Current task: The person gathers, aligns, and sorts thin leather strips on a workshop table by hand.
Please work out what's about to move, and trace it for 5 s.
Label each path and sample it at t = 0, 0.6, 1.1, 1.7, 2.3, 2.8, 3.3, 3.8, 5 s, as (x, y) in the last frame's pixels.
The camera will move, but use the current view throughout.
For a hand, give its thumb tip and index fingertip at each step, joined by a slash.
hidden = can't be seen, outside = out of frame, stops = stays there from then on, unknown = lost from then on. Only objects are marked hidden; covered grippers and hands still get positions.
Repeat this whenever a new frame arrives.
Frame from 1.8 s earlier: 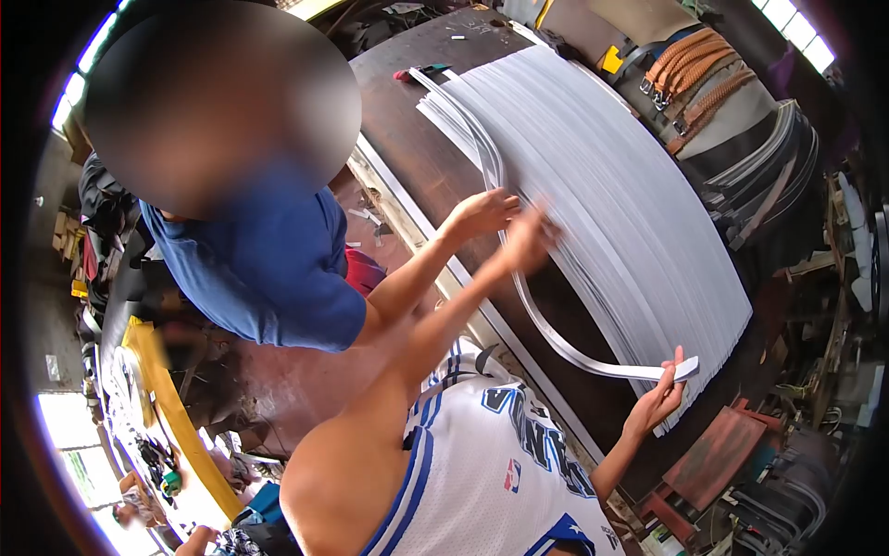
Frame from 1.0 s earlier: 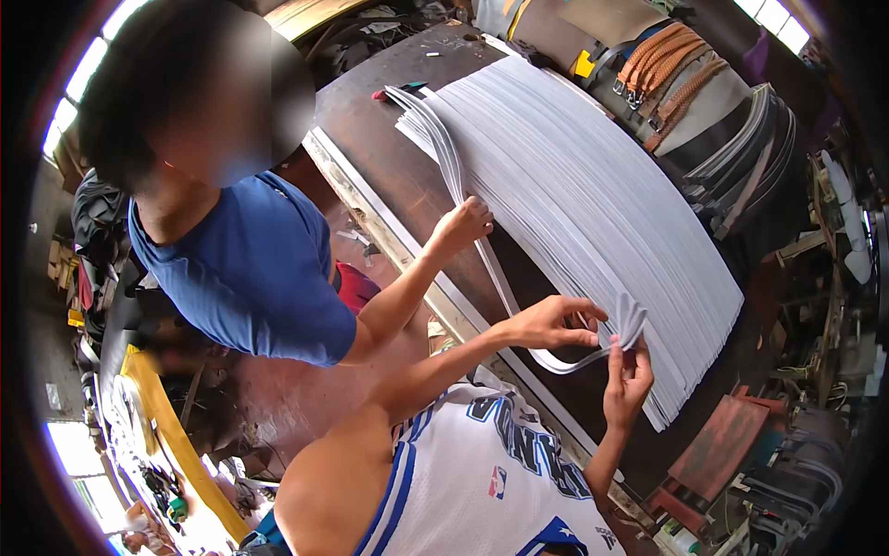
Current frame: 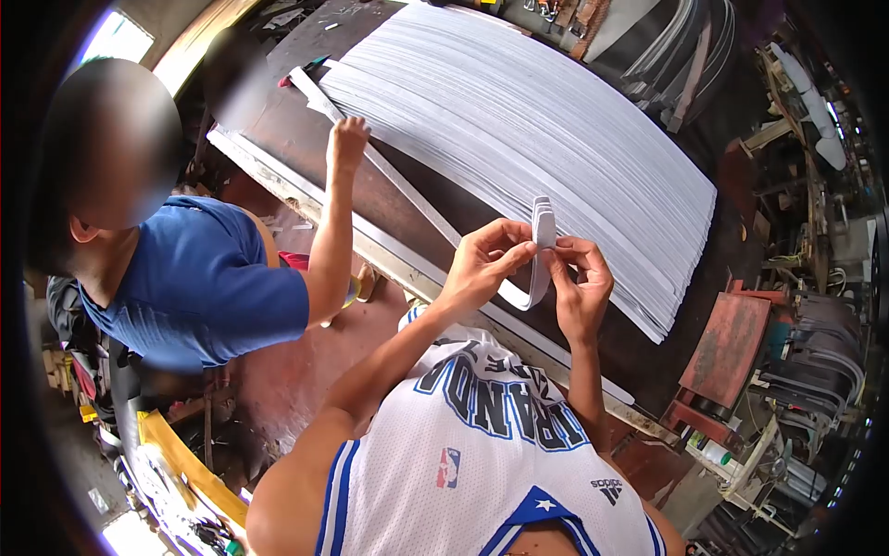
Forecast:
small bundle of white leather strips: (444, 229) (417, 220) (408, 215) (397, 206) (400, 204) (398, 204) (447, 208) (448, 212) (425, 236)
left hand: (532, 244)/(535, 240) (561, 266)/(560, 252) (575, 283)/(572, 266) (579, 291)/(577, 274) (579, 287)/(576, 272) (591, 300)/(589, 279) (593, 293)/(593, 278) (586, 288)/(587, 265) (505, 281)/(504, 265)
right hand: (548, 253)/(556, 243) (579, 263)/(585, 248) (591, 271)/(595, 265) (593, 281)/(598, 276) (586, 281)/(600, 278) (607, 287)/(637, 270) (606, 284)/(632, 262) (600, 275)/(624, 252) (500, 211)/(502, 185)

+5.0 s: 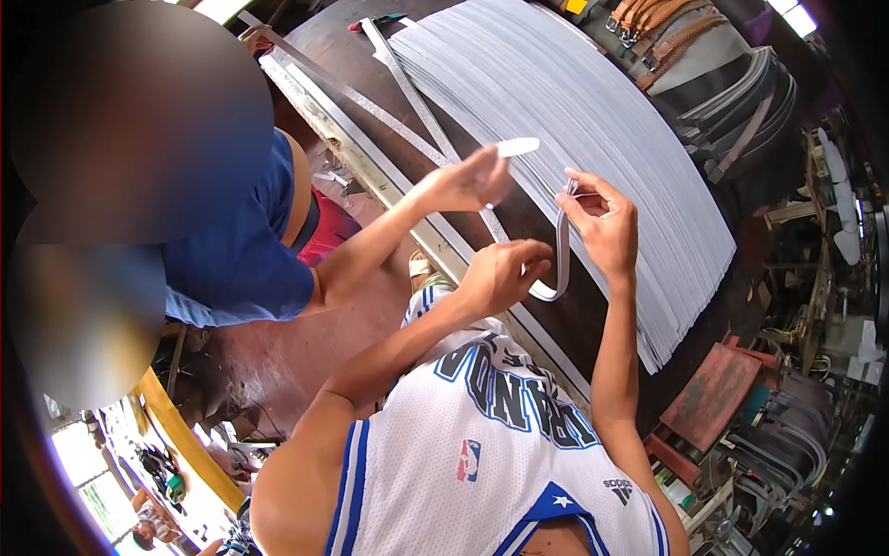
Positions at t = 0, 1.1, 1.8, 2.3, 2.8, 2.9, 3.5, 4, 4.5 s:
small bundle of white leather strips: (479, 202) (474, 198) (468, 187) (465, 183) (463, 176) (462, 176) (471, 189) (471, 185) (475, 195)
left hand: (545, 269)/(547, 254) (531, 220)/(534, 218) (515, 215)/(517, 207) (504, 212)/(499, 205) (496, 208)/(490, 197) (497, 210)/(491, 200) (494, 237)/(504, 236) (499, 237)/(511, 238) (486, 263)/(486, 261)
right hand: (561, 198)/(568, 175) (542, 219)/(542, 206) (524, 211)/(523, 206) (517, 218)/(514, 205) (508, 218)/(506, 201) (507, 220)/(506, 203) (504, 218)/(511, 187) (515, 215)/(527, 185) (586, 292)/(586, 288)

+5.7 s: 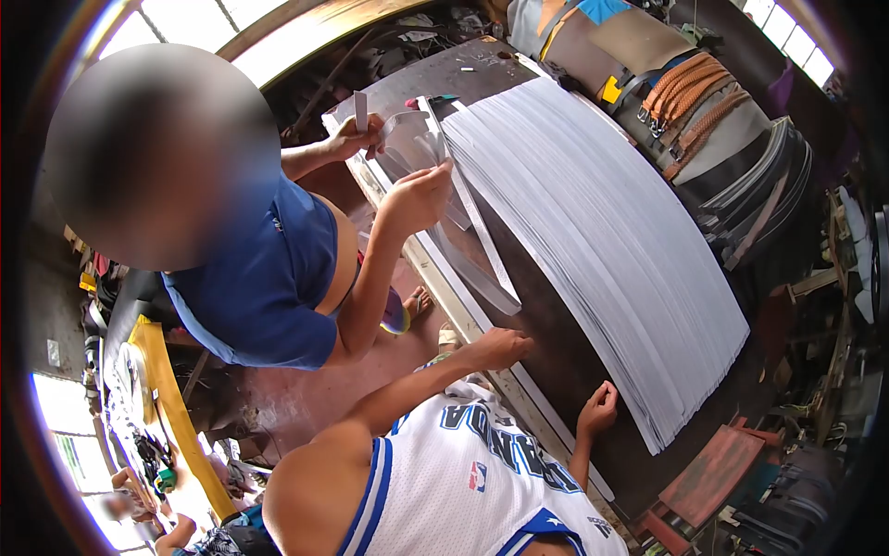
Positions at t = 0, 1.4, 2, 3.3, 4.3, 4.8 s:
left hand: (525, 355)/(522, 350) (493, 354)/(497, 347) (506, 396)/(509, 388) (322, 464)/(326, 463) (245, 385)/(249, 384) (222, 352)/(227, 353)
right hand: (606, 384)/(607, 381) (607, 384)/(609, 383) (605, 382)/(606, 380) (441, 434)/(444, 434) (316, 346)/(321, 344) (263, 334)/(270, 334)

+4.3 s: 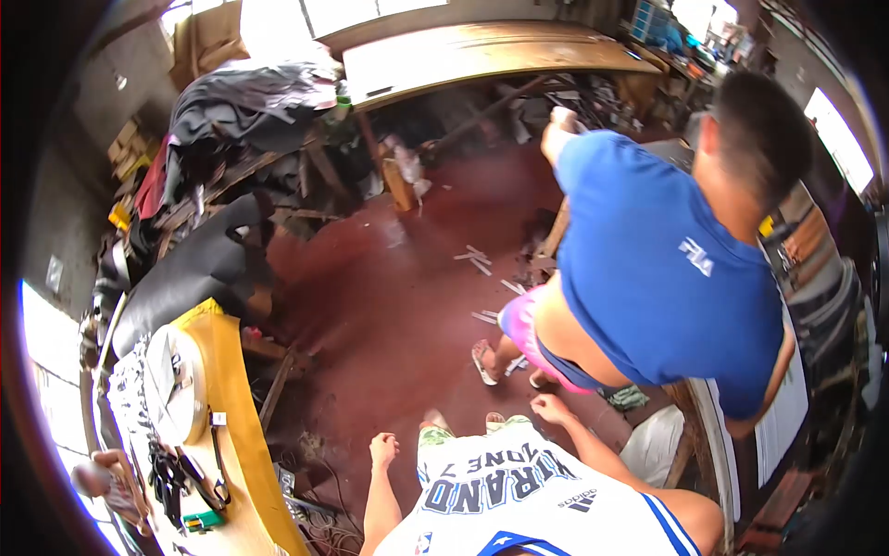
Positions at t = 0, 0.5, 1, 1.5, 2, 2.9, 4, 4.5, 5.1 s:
left hand: (391, 437)/(395, 435) (344, 385)/(348, 386) (318, 224)/(320, 223) (270, 168)/(271, 169) (241, 158)/(243, 158) (183, 109)/(185, 101) stops
right hand: (530, 407)/(530, 404) (468, 387)/(472, 386) (355, 253)/(370, 241) (274, 187)/(279, 167) (276, 167)/(278, 167) (213, 92)/(212, 92) (195, 100)/(194, 95) stops

